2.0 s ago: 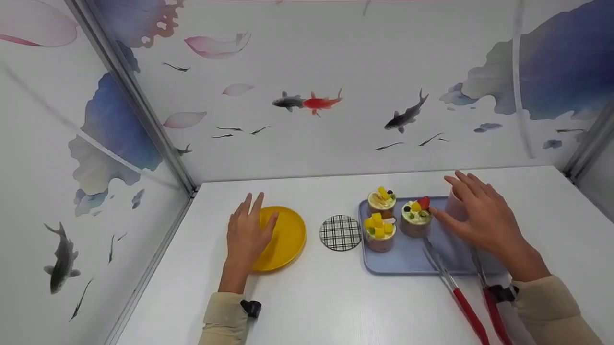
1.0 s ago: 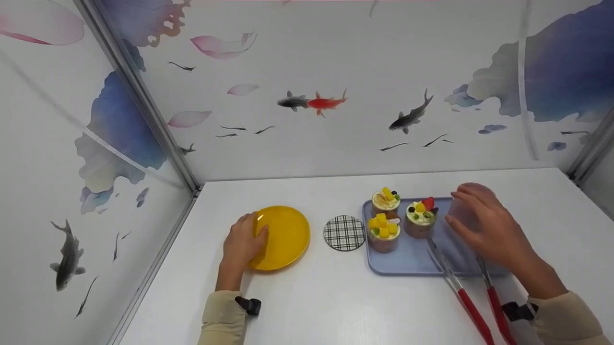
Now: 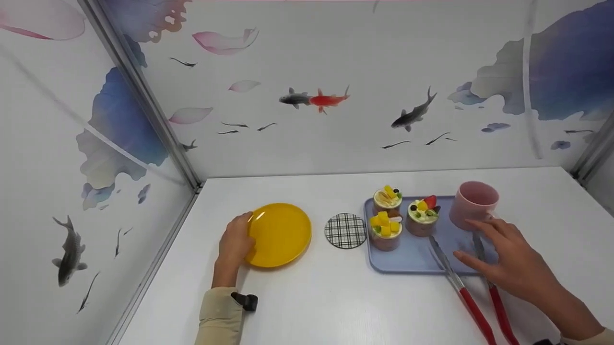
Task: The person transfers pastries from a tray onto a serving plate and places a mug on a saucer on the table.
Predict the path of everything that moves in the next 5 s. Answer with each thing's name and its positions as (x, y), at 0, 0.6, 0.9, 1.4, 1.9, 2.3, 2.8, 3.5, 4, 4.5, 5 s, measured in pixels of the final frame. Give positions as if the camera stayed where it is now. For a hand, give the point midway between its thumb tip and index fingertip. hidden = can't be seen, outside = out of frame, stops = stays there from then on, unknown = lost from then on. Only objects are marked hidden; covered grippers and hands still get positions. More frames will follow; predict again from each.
metal tongs with red handles: (477, 293) (477, 293) (477, 293) (473, 290) (470, 286) (467, 280) (464, 267) (459, 253) (456, 243) (448, 237) (448, 236)
right hand: (463, 240) (465, 254) (467, 256) (466, 269) (466, 271) (469, 276) (469, 274) (466, 258) (466, 252) (457, 249) (458, 248)

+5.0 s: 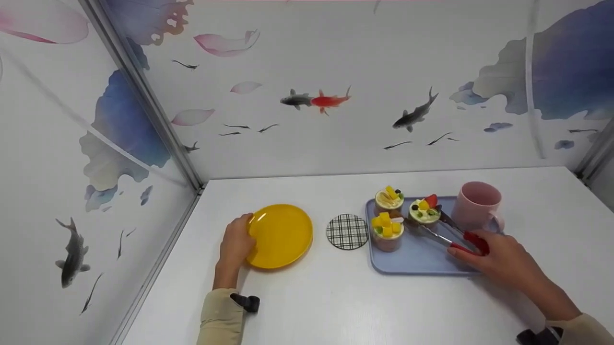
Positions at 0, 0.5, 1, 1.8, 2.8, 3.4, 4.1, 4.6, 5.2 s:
metal tongs with red handles: (450, 237) (449, 234) (449, 230) (450, 226) (447, 221) (439, 219) (428, 219) (412, 222) (399, 224)
strawberry-topped cupcake: (423, 215) (423, 214) (425, 209) (427, 202) (425, 196) (418, 194) (407, 194) (390, 198) (378, 201)
right hand: (461, 249) (459, 249) (459, 246) (459, 242) (457, 234) (450, 234) (439, 231) (423, 232) (410, 232)

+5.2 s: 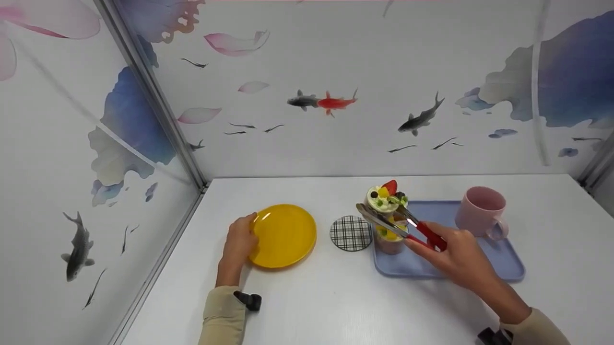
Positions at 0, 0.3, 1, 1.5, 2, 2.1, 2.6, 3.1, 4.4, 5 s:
metal tongs with red handles: (404, 226) (398, 226) (386, 229) (376, 232) (365, 235) (362, 237) (353, 243) (347, 244) (336, 244) (332, 243)
strawberry-topped cupcake: (383, 203) (378, 203) (365, 207) (354, 211) (343, 215) (339, 217) (330, 226) (325, 227) (314, 228) (310, 228)
right hand: (415, 235) (411, 235) (397, 239) (388, 241) (378, 244) (375, 246) (366, 253) (360, 254) (350, 253) (345, 252)

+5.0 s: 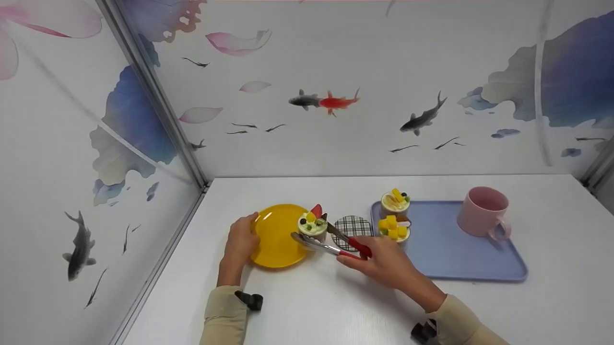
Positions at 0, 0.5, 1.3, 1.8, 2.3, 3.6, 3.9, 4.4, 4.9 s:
strawberry-topped cupcake: (312, 228) (310, 229) (299, 231) (297, 231) (299, 227) (276, 218) stops

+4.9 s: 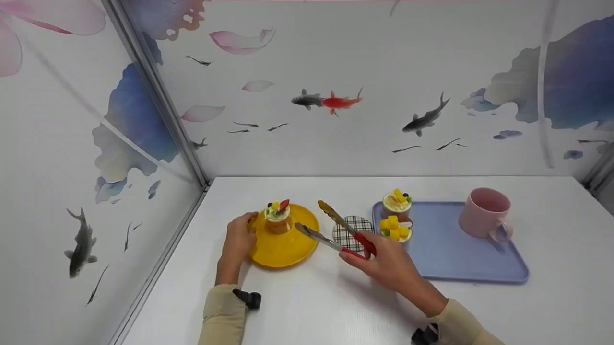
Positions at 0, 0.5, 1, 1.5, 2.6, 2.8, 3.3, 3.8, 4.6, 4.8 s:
metal tongs with red handles: (337, 234) (343, 236) (354, 237) (363, 237) (384, 233) (391, 232) (402, 229) (409, 232) stops
right hand: (352, 252) (357, 252) (367, 249) (377, 251) (399, 245) (405, 244) (417, 242) (423, 244) stops

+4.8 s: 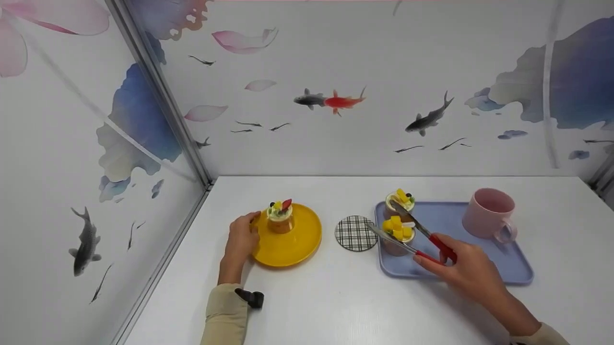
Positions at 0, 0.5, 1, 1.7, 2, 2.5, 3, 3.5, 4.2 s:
metal tongs with red handles: (412, 237) (414, 239) (421, 244) (423, 250) (422, 250) (422, 249) (421, 248) (419, 249) (412, 250)
cupcake topped with mango cubes: (398, 236) (398, 236) (398, 236) (399, 235) (399, 234) (399, 233) (398, 230) (394, 230) (387, 230)
right hand: (425, 249) (428, 251) (434, 257) (434, 262) (433, 261) (433, 261) (432, 259) (430, 260) (423, 257)

